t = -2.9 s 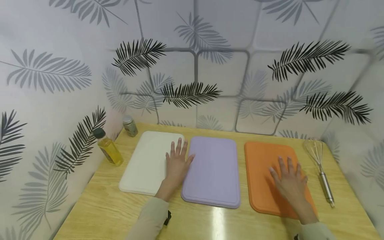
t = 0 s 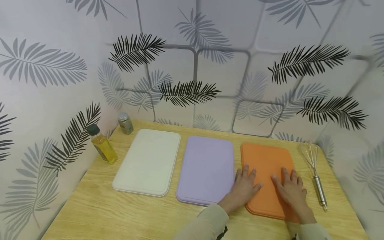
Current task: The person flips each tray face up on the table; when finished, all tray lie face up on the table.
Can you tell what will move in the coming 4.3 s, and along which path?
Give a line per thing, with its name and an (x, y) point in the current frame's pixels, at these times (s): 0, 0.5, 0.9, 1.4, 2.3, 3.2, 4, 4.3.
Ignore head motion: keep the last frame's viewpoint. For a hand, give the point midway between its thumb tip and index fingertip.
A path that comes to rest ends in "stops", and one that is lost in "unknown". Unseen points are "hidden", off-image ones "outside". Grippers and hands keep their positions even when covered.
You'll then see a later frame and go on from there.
orange tray: (271, 179) (271, 179) (271, 179) (272, 179) (273, 180) (276, 176) stops
right hand: (272, 167) (272, 168) (272, 167) (274, 165) (288, 164) (295, 161) (297, 158) (297, 157)

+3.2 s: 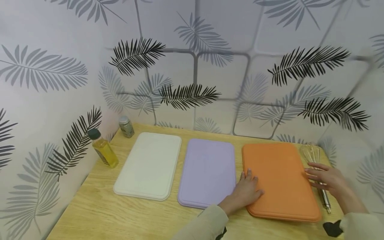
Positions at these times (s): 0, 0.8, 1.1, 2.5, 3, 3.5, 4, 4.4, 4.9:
orange tray: (278, 179) (280, 176) (280, 176) (278, 170) (277, 169) (274, 165) (269, 161) (268, 161) (266, 162)
left hand: (255, 178) (254, 175) (254, 175) (258, 192) (262, 192) (265, 183) (269, 179) stops
right hand: (297, 163) (299, 160) (299, 159) (295, 145) (286, 139) (279, 135) (269, 132) (266, 133) (261, 134)

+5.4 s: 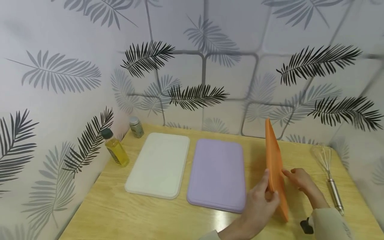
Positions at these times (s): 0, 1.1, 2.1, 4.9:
orange tray: (275, 167) (278, 174) (281, 185) (288, 185)
left hand: (267, 175) (259, 166) (248, 168) (252, 175)
right hand: (279, 170) (284, 177) (299, 178) (308, 172)

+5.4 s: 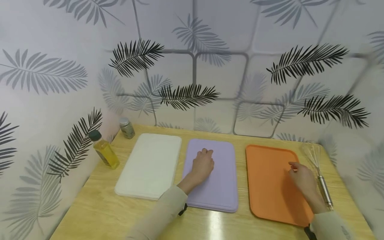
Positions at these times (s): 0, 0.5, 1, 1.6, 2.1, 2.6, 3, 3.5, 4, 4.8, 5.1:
purple tray: (210, 174) (210, 174) (210, 174) (210, 174) (210, 174) (211, 174) (213, 172) (215, 171) stops
left hand: (212, 153) (198, 155) (196, 158) (195, 161) (198, 165) (199, 165) (201, 163) (202, 162) (201, 161) (199, 180) (199, 186)
right hand: (282, 162) (257, 156) (238, 155) (228, 160) (226, 161) (228, 161) (233, 158) (235, 154) (235, 151) stops

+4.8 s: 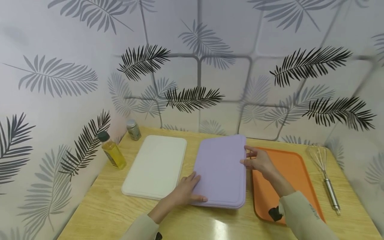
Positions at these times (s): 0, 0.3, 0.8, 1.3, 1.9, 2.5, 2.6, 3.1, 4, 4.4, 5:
purple tray: (219, 171) (221, 172) (221, 170) (222, 168) (221, 165) (222, 162) (222, 162) (220, 160) (218, 166) stops
left hand: (203, 182) (204, 187) (204, 188) (206, 189) (210, 189) (216, 184) (216, 183) (217, 176) (218, 177) (212, 176) (206, 175)
right hand: (240, 151) (241, 151) (240, 147) (238, 142) (234, 136) (228, 131) (228, 131) (223, 129) (219, 132) (228, 155) (228, 160)

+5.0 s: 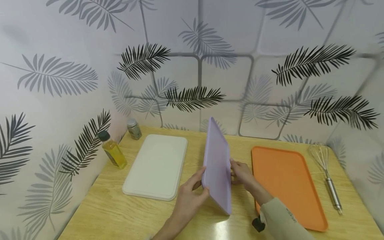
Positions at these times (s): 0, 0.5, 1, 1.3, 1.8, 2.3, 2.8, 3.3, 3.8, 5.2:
purple tray: (217, 166) (215, 169) (214, 168) (214, 168) (215, 168) (217, 172) (217, 174) stops
left hand: (207, 173) (200, 172) (195, 169) (195, 167) (194, 159) (195, 153) (194, 150) (193, 151) (191, 154) (192, 163)
right hand: (229, 159) (230, 163) (231, 168) (233, 168) (235, 167) (235, 168) (237, 168) (241, 166) stops

